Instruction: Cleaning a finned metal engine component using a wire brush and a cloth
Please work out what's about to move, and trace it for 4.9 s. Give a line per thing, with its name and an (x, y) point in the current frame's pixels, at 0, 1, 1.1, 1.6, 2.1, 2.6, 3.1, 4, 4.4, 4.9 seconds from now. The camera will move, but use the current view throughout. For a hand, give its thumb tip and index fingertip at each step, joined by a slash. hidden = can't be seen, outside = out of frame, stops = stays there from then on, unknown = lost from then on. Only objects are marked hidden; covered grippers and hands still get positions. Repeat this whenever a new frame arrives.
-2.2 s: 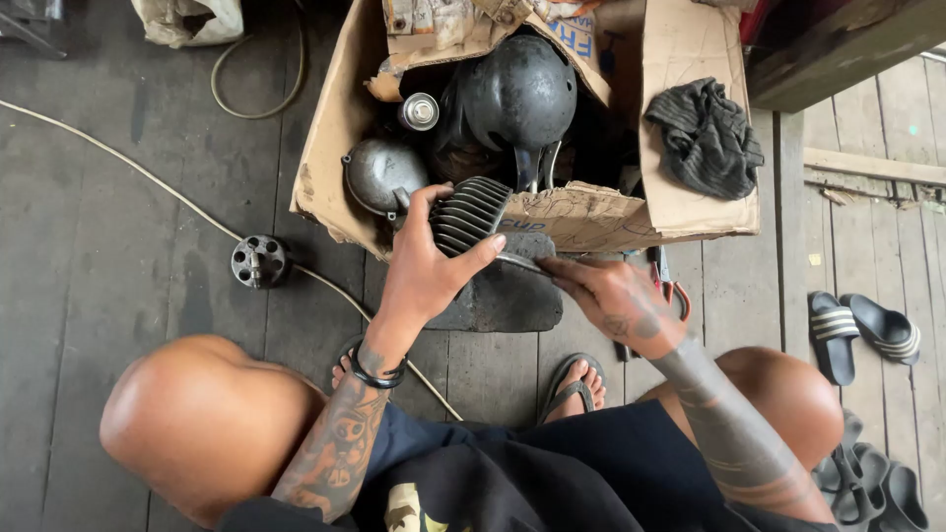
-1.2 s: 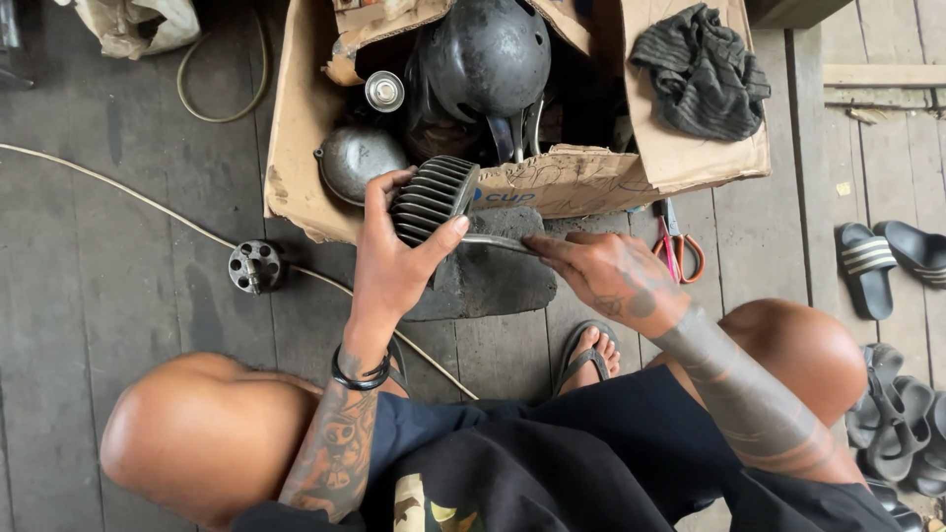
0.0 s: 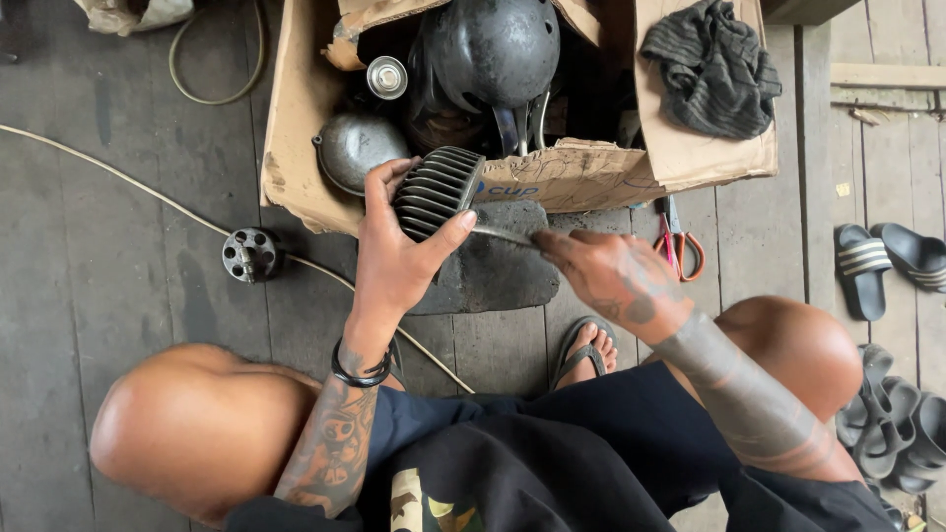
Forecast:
red-handled wire brush: (529, 242) (533, 230) (529, 244) (526, 241) (522, 248) (520, 244) (520, 247) (531, 230) (531, 234) (528, 221)
right hand: (550, 254)/(535, 239) (555, 244)/(546, 230) (551, 259)/(541, 248) (559, 256)/(531, 239) (550, 262)/(523, 243) (550, 259)/(525, 239) (549, 262)/(529, 243) (559, 246)/(541, 230) (562, 249)/(538, 226) (563, 242)/(537, 214)

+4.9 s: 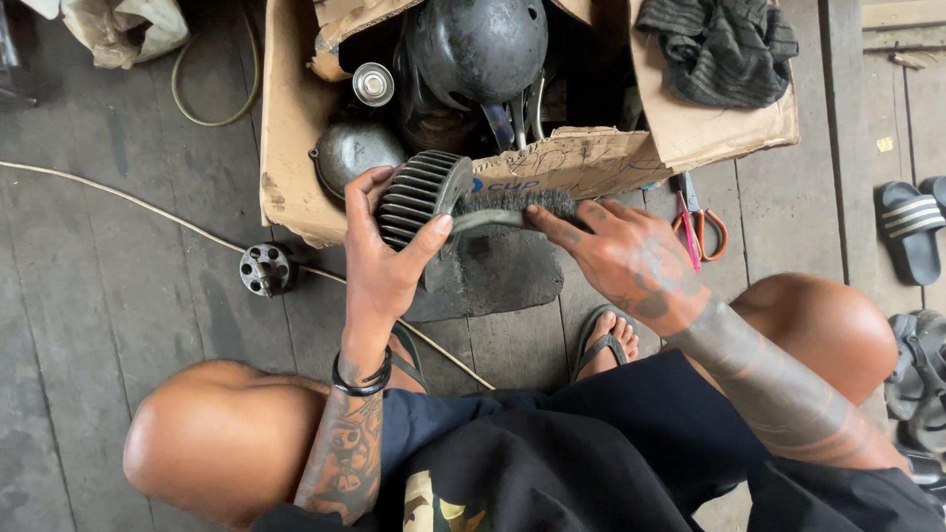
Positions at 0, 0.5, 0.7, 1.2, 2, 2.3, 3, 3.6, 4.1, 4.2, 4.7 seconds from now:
red-handled wire brush: (523, 217) (524, 214) (525, 216) (524, 217) (525, 224) (523, 232) stops
right hand: (560, 236)/(532, 209) (568, 236)/(533, 207) (570, 239)/(534, 210) (560, 235)/(536, 207) (561, 235)/(535, 214) (552, 245)/(530, 225) (558, 247)/(541, 246) (558, 250)/(540, 239) (555, 251)/(530, 237) (556, 249)/(534, 228) (554, 249)/(538, 234)

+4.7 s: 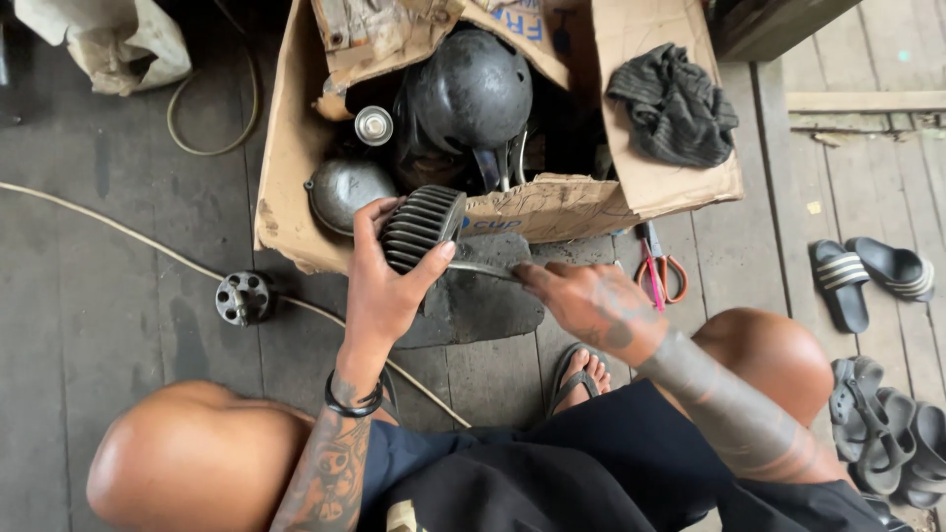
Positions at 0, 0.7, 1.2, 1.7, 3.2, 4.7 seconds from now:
right hand: (536, 285)/(521, 272) (544, 279)/(545, 272) (538, 285)/(542, 274) (537, 282)/(536, 284) (547, 286)/(533, 271) (551, 274)/(512, 254)

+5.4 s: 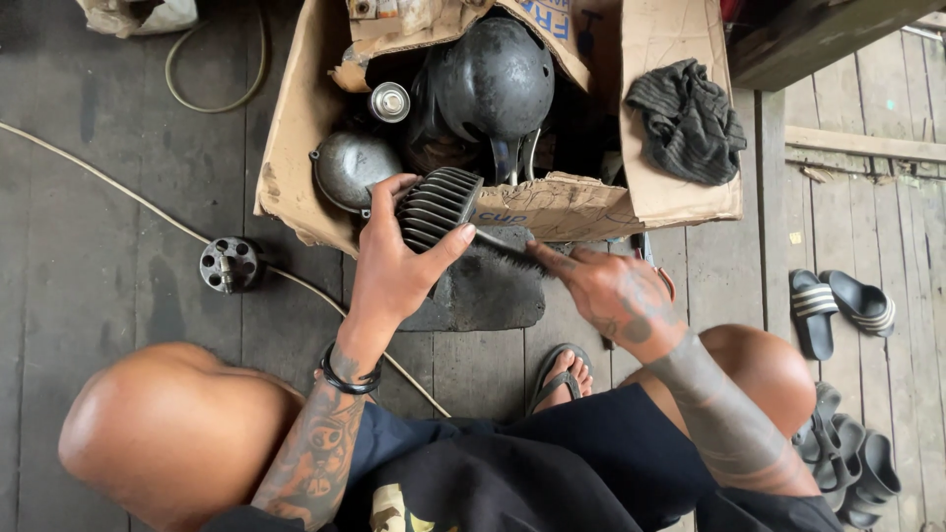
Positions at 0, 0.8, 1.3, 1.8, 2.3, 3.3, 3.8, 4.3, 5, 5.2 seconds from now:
finned metal cylinder head: (439, 211) (439, 210) (439, 210) (437, 212) (437, 210) (439, 212) (438, 210) (439, 210) (446, 234) (434, 227)
red-handled wire brush: (526, 259) (522, 257) (517, 264) (523, 254) (529, 246) (516, 268) (528, 253) (553, 249) (715, 255) (735, 257)
left hand: (477, 233)/(420, 179) (475, 230)/(418, 179) (476, 232)/(419, 178) (475, 232)/(418, 178) (474, 232)/(416, 179) (474, 233)/(418, 180) (475, 234)/(418, 181) (476, 235)/(421, 181) (453, 226)/(432, 190) (398, 213)/(399, 184)
right hand: (566, 273)/(530, 245) (565, 270)/(530, 253) (560, 284)/(525, 257) (562, 270)/(526, 245) (570, 261)/(536, 237) (552, 282)/(517, 254) (566, 264)/(534, 240) (594, 268)/(576, 250) (717, 260)/(701, 226) (727, 259)/(716, 224)

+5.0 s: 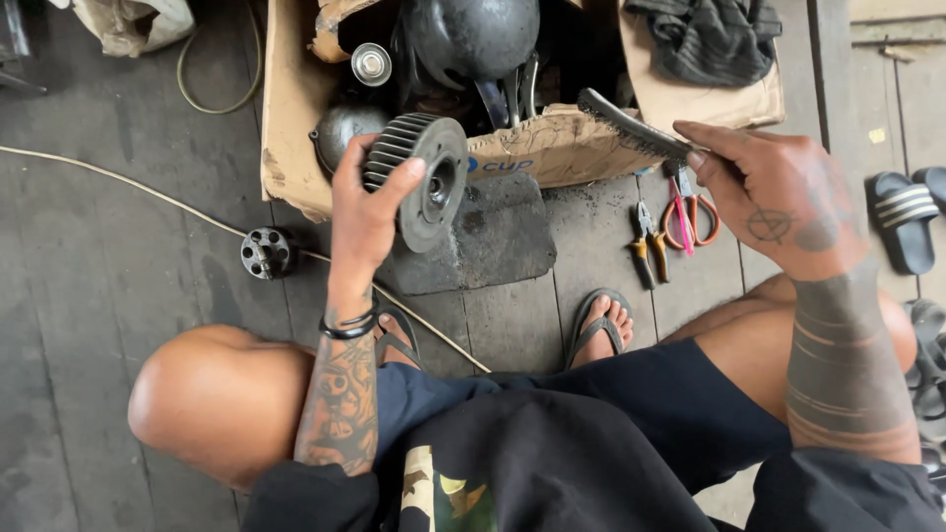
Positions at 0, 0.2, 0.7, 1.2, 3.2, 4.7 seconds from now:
finned metal cylinder head: (418, 180) (408, 177) (349, 214) (351, 255) (428, 103) (389, 128)
red-handled wire brush: (661, 142) (668, 138) (588, 196) (622, 186) (572, 283) (572, 283)
dark striped cloth: (707, 34) (707, 34) hidden hidden (720, 1) (405, 135)
left hand: (418, 170)/(401, 140) (364, 166)/(369, 139) (259, 208)/(297, 173) (270, 254)/(299, 222) (344, 60)/(365, 61) (310, 120)/(329, 94)
right hand: (709, 163)/(687, 127) (719, 160)/(702, 121) (634, 208)/(606, 175) (655, 204)/(645, 170) outside (433, 242)/(401, 161)

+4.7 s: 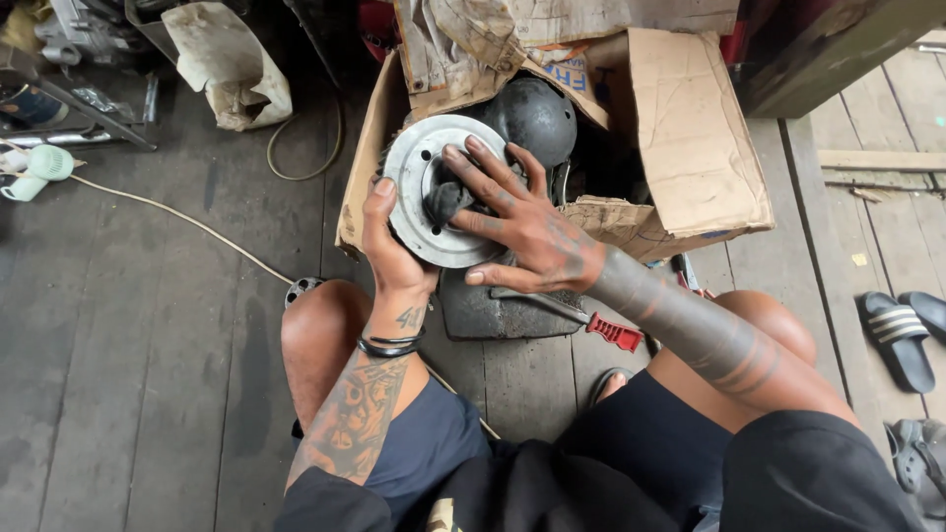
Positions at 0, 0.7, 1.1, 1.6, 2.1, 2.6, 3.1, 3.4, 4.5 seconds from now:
dark striped cloth: (451, 201) (462, 192) (457, 202) (473, 186) (488, 200) (473, 194) (468, 202) (473, 223) (470, 236)
left hand: (382, 179)/(398, 164) (405, 197)/(415, 167) (383, 192)/(395, 168) (405, 205)/(401, 178) (374, 214)/(399, 183) (399, 219)/(412, 177) (393, 212)/(415, 172) (365, 214)/(397, 172) (375, 219)/(401, 174)
right hand: (466, 281)/(447, 217) (467, 284)/(447, 202) (466, 297)/(443, 219) (469, 276)/(461, 207) (500, 277)/(473, 218) (467, 287)/(467, 199) (481, 317)/(456, 223) (493, 323)/(468, 240) (493, 333)/(462, 251)

